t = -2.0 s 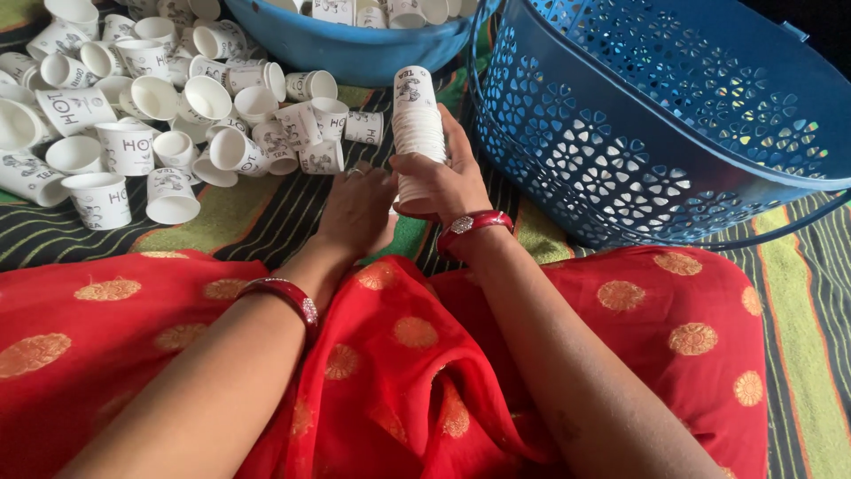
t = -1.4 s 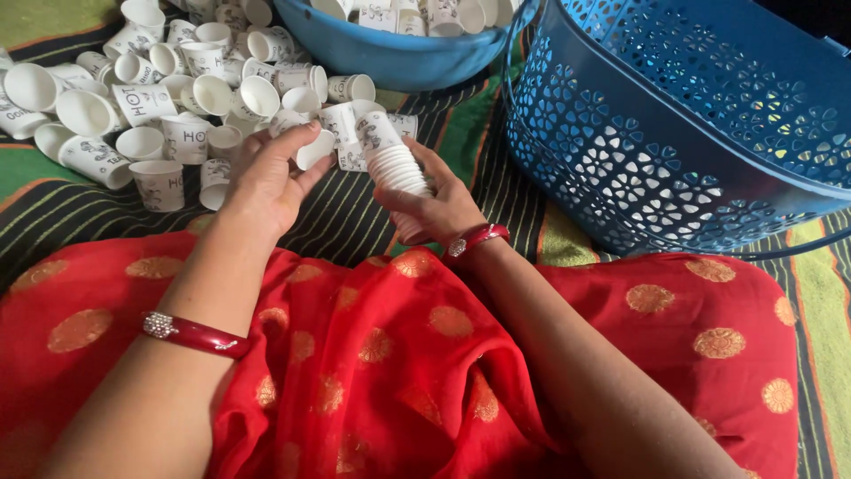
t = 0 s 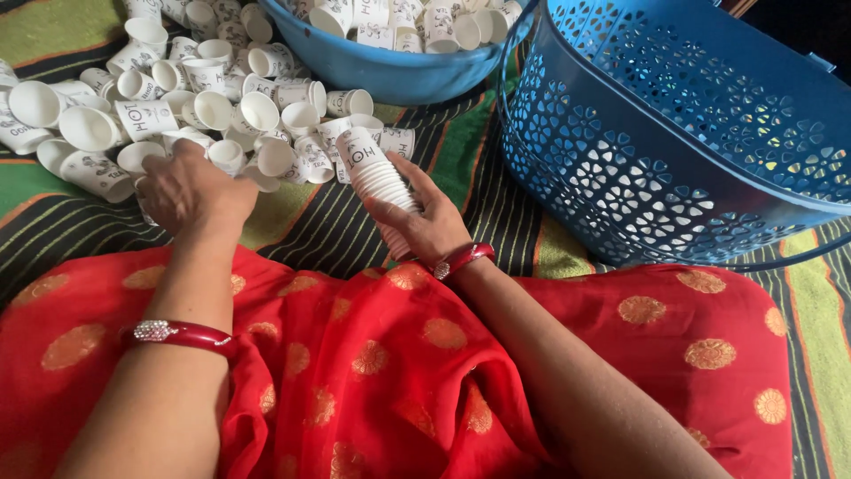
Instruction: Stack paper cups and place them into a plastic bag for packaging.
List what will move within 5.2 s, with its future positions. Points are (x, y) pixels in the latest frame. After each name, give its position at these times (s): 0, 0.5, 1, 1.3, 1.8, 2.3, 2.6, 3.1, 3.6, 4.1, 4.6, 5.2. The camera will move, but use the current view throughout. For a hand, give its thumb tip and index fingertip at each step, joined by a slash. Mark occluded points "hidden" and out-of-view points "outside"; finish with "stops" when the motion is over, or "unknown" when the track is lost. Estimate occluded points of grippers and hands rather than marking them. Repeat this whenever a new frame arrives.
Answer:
stack of paper cups: (380, 190) (377, 189) (368, 199) (367, 201) (372, 198) (368, 194) (369, 194) (366, 193) stops
white printed paper cup: (209, 185) (196, 171) (311, 180) (318, 169) (344, 162) hidden hidden hidden hidden hidden hidden hidden
white printed paper cup: (146, 202) (169, 200) (174, 192) (174, 192) (174, 192) (174, 192) (169, 194) (194, 180) (216, 167) (236, 155) (286, 143) (293, 150)
left hand: (247, 180)/(203, 154) (269, 204)/(222, 172) (304, 164)/(298, 156) (315, 146)/(313, 142) (345, 161)/(349, 159) (264, 176)/(191, 149) (276, 193)/(181, 176) (264, 201)/(167, 163) (257, 202)/(177, 173) (270, 193)/(220, 162) (286, 137)/(263, 130) (280, 125)/(280, 122)
right hand: (369, 205)/(389, 156) (366, 207)/(385, 157) (358, 224)/(374, 166) (358, 228)/(373, 169) (362, 226)/(382, 168) (358, 221)/(377, 166) (358, 221)/(378, 167) (357, 222)/(378, 165) (358, 223)/(378, 165) (357, 225)/(376, 167) stops

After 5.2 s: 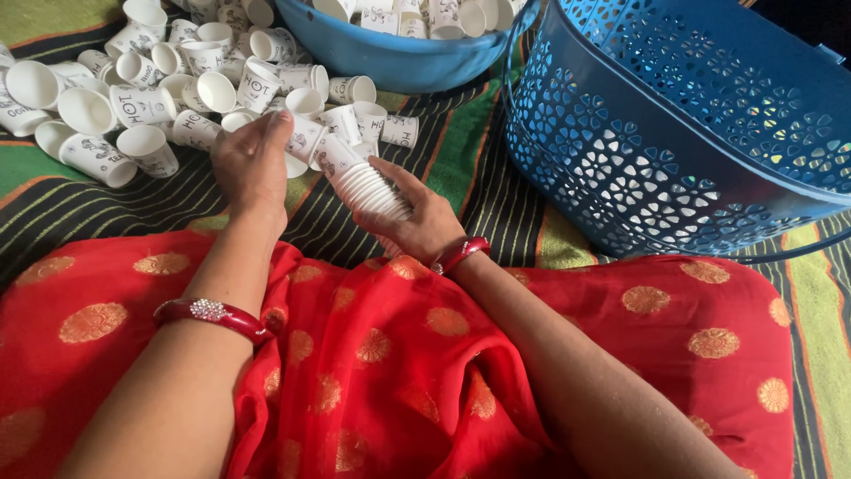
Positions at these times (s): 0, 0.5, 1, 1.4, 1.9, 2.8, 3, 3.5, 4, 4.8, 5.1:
stack of paper cups: (366, 189) (370, 184) (380, 176) (410, 165) (404, 166) (365, 182) (365, 184) (374, 186) (373, 180) stops
white printed paper cup: (302, 138) (343, 143) (362, 135) hidden hidden hidden hidden hidden hidden hidden hidden
white printed paper cup: hidden hidden (359, 181) (359, 181) (362, 177) (302, 132) (318, 136) (351, 146) hidden hidden hidden
white printed paper cup: hidden hidden hidden hidden hidden hidden hidden hidden hidden (322, 175) (336, 197)
white printed paper cup: hidden (240, 160) (240, 160) (240, 160) (240, 160) (240, 160) (240, 160) (240, 160) (229, 149) (295, 146) (253, 168)
left hand: (283, 114)/(282, 110) (342, 135)/(347, 138) (347, 138)/(336, 124) (356, 207)/(366, 148) (349, 211)/(360, 174) (293, 113)/(286, 121) (311, 117)/(307, 124) (349, 136)/(348, 140) (283, 179)/(244, 133) (292, 152)/(258, 117) (316, 186)/(314, 153)
right hand: (357, 220)/(376, 161) (360, 217)/(383, 156) (374, 203)/(395, 150) (397, 182)/(430, 138) (388, 186)/(420, 140) (361, 216)/(377, 151) stops

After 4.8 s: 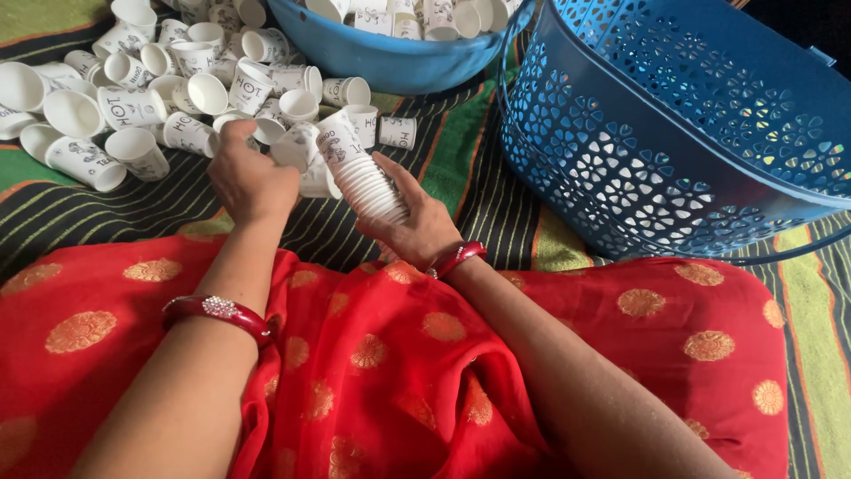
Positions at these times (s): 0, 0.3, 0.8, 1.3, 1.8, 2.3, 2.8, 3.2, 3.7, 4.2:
stack of paper cups: (364, 185) (364, 183) (366, 181) (361, 186) (356, 195) (369, 207) (321, 149) (363, 150) (371, 157) (379, 155)
white printed paper cup: (318, 180) (332, 201) (336, 205) (277, 140) (328, 162) hidden hidden hidden hidden hidden
white printed paper cup: (290, 153) (247, 175) (241, 186) stops
left hand: (287, 156)/(252, 121) (311, 189)/(310, 156) (335, 204)/(332, 182) (271, 121)/(263, 124) (326, 140)/(327, 142) (358, 174)/(358, 170) (331, 144)/(251, 102) (389, 172)/(335, 89) (393, 189)/(365, 107) (389, 181)/(376, 107)
right hand: (360, 227)/(378, 156) (360, 226)/(377, 155) (362, 224)/(383, 152) (358, 228)/(375, 154) (357, 238)/(369, 163) (374, 211)/(400, 168) (368, 208)/(385, 162) (372, 210)/(390, 174) (372, 218)/(382, 186) (382, 181)/(422, 113)

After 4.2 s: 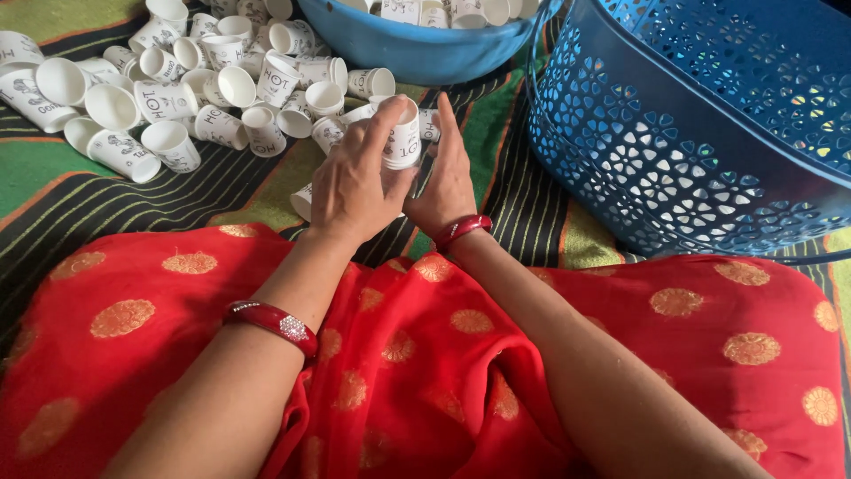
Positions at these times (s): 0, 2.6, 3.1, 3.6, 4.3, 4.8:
stack of paper cups: (400, 146) (374, 157) (379, 158) (370, 157) stops
clear plastic bag: hidden hidden hidden outside (297, 55) (285, 62)
right hand: (402, 174)/(443, 103) (375, 177)/(406, 90) (374, 179)/(411, 87) (411, 88)/(493, 27) (502, 36)/(488, 14) (531, 23)/(503, 37)

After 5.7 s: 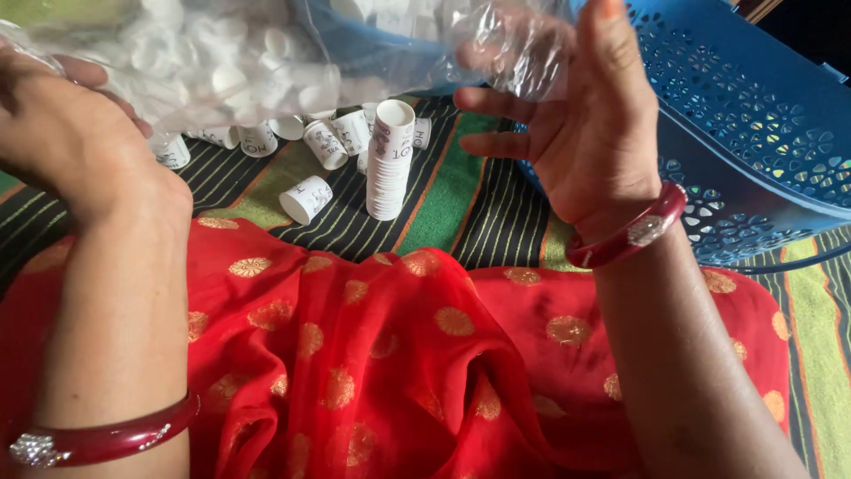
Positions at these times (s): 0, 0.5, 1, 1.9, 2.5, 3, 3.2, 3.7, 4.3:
clear plastic bag: (306, 60) (322, 74) (362, 51) (223, 94) (243, 81) (258, 96) (262, 90) (250, 107) (254, 99)
left hand: (13, 61)/(65, 76) (102, 97)/(105, 94) (150, 69)/(204, 105) (373, 74)/(381, 77) (395, 72)/(399, 87) (382, 93)/(381, 101) (378, 91)/(375, 100) (372, 106)/(374, 112) (369, 102)/(371, 114)
right hand: outside/(502, 10) (550, 5)/outside outside (464, 66)/(427, 101) (446, 97)/(434, 91) (442, 109)/(439, 100) (443, 108)/(436, 102) (436, 124)/(429, 121) (431, 126)/(429, 122)

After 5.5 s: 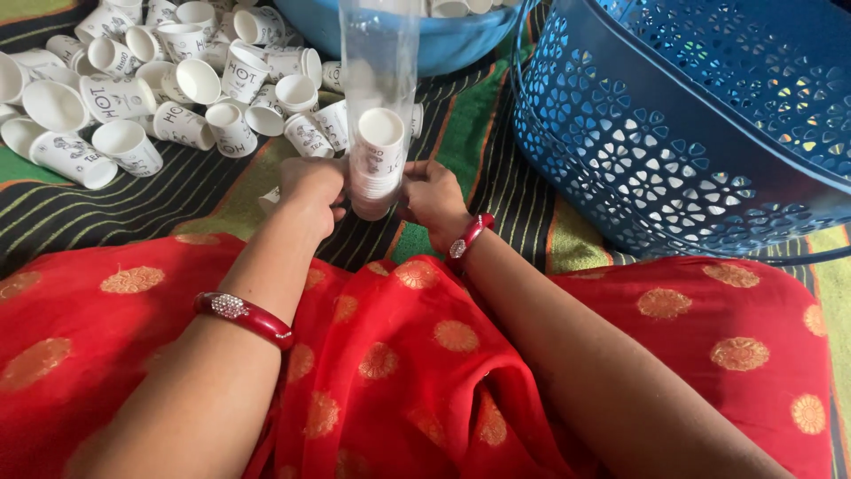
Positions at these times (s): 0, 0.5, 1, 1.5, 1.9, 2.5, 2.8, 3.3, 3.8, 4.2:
clear plastic bag: (379, 93) (372, 88) (367, 98) (374, 100) (376, 94) (391, 107) (388, 112) (388, 113) (387, 114) (374, 107)
left hand: (354, 160)/(345, 169) (345, 177)/(346, 183) (352, 191)/(350, 187) (347, 179)/(337, 181) (306, 130)/(339, 122) (338, 154)/(376, 157) (346, 161)/(341, 154) (392, 194)/(361, 167) (389, 199)/(360, 175) (376, 198)/(364, 188)
right hand: (400, 176)/(399, 172) (401, 190)/(404, 181) (405, 198)/(406, 188) (410, 195)/(411, 177) (449, 150)/(398, 128) (433, 171)/(386, 155) (435, 173)/(427, 167) (375, 214)/(388, 186) (386, 216)/(404, 178) (351, 164)/(377, 113)

